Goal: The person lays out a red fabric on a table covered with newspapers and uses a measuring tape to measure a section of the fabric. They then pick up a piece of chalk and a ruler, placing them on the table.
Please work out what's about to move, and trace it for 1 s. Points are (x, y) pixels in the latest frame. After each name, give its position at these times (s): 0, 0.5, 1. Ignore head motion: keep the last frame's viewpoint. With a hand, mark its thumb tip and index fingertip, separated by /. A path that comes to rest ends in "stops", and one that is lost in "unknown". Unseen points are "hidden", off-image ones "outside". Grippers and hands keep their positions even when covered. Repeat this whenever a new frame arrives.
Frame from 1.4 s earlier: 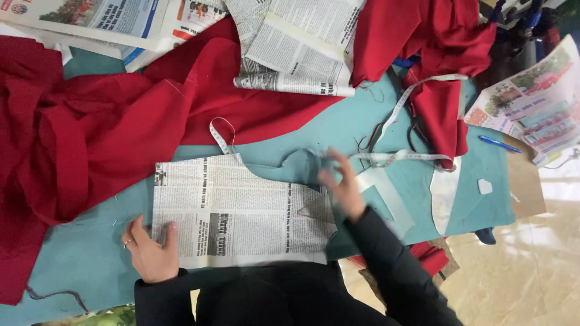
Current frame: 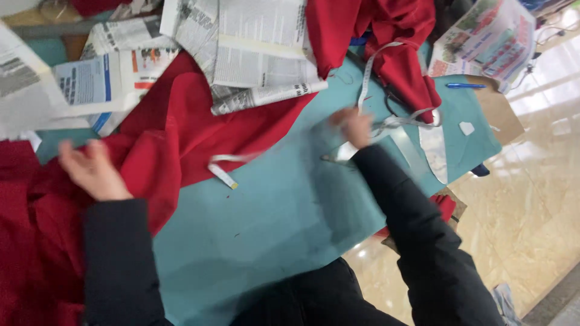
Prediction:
white measuring tape: (364, 122) (384, 117) (401, 110)
clear plastic curved ruler: (390, 143) (380, 140) (413, 146)
left hand: (93, 145)/(67, 144) (152, 224)/(110, 209) (146, 229)/(124, 208)
right hand: (354, 114)/(352, 116) (340, 154)/(351, 125) (359, 141)/(375, 121)

